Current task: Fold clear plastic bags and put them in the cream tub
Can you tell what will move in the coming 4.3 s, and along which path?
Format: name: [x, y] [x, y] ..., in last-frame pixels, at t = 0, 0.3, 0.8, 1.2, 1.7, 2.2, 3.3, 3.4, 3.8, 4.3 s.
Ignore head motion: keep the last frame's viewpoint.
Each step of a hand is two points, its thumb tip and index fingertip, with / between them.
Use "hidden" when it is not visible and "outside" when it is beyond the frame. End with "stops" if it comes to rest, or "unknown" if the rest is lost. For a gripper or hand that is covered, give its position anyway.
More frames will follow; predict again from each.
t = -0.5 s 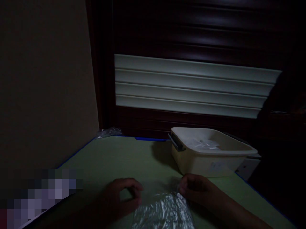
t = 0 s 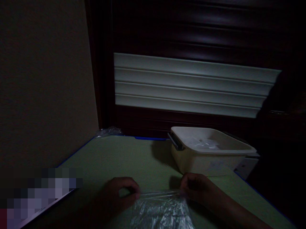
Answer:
clear plastic bag: [161, 210] [161, 211] [160, 214] [160, 213] [152, 212] [164, 214] [158, 212] stops
left hand: [136, 195]/[137, 198] [136, 196]/[140, 200] [128, 201]/[142, 207] [143, 210]/[144, 220] [141, 209]/[144, 216] [130, 210]/[143, 217] [136, 195]/[136, 202] [135, 193]/[136, 200] [137, 193]/[136, 200] [136, 197]/[137, 200]
right hand: [178, 192]/[183, 193] [178, 195]/[180, 196] [179, 200]/[177, 209] [181, 202]/[175, 204] [165, 216]/[158, 214] unknown

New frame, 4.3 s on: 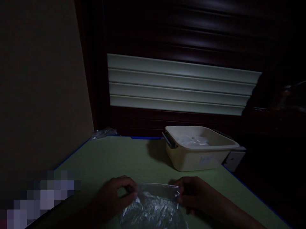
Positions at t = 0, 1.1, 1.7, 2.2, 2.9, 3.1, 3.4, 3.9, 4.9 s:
clear plastic bag: [154, 207] [156, 215] [147, 214] [146, 215] [142, 215] [153, 219] [157, 221] [151, 214] [148, 208]
left hand: [133, 194]/[134, 196] [130, 198]/[133, 207] [130, 195]/[134, 202] [127, 208]/[134, 213] [131, 215]/[135, 214] [129, 215]/[135, 214] [128, 213]/[134, 215] [130, 208]/[135, 210] [131, 200]/[125, 199]
right hand: [174, 201]/[175, 196] [185, 202]/[171, 202] [167, 228]/[162, 227] outside unknown

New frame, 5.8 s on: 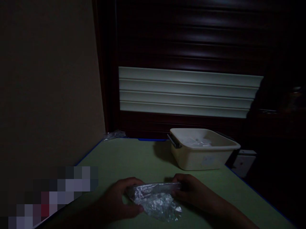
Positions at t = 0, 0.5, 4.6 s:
left hand: [138, 209]/[143, 189] [136, 197]/[139, 196] unknown
right hand: [171, 195]/[173, 192] [172, 195]/[175, 194] [164, 210]/[161, 215]

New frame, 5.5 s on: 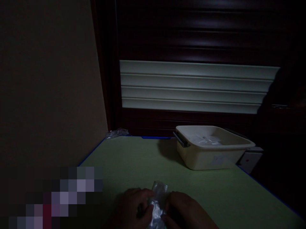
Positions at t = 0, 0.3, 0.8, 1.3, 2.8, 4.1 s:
clear plastic bag: [157, 205] [158, 204] [157, 205] [158, 204] [154, 213] [162, 221]
left hand: [146, 207]/[154, 200] [145, 209]/[151, 213] [145, 211]/[157, 209] [139, 216]/[156, 217] [140, 207]/[153, 188] [155, 219]/[154, 216]
right hand: [168, 218]/[166, 216] [164, 213]/[162, 215] [161, 216]/[157, 215] [170, 214]/[162, 208] [167, 224]/[160, 216] [163, 219]/[165, 223]

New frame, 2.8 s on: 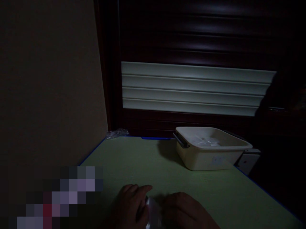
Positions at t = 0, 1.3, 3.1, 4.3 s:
clear plastic bag: [154, 212] [161, 220] [185, 180] [195, 142]
left hand: [140, 207]/[152, 188] [155, 218]/[154, 215] unknown
right hand: [167, 223]/[160, 215] [163, 218]/[165, 222] [191, 171]/[189, 177] [189, 141]/[189, 140]

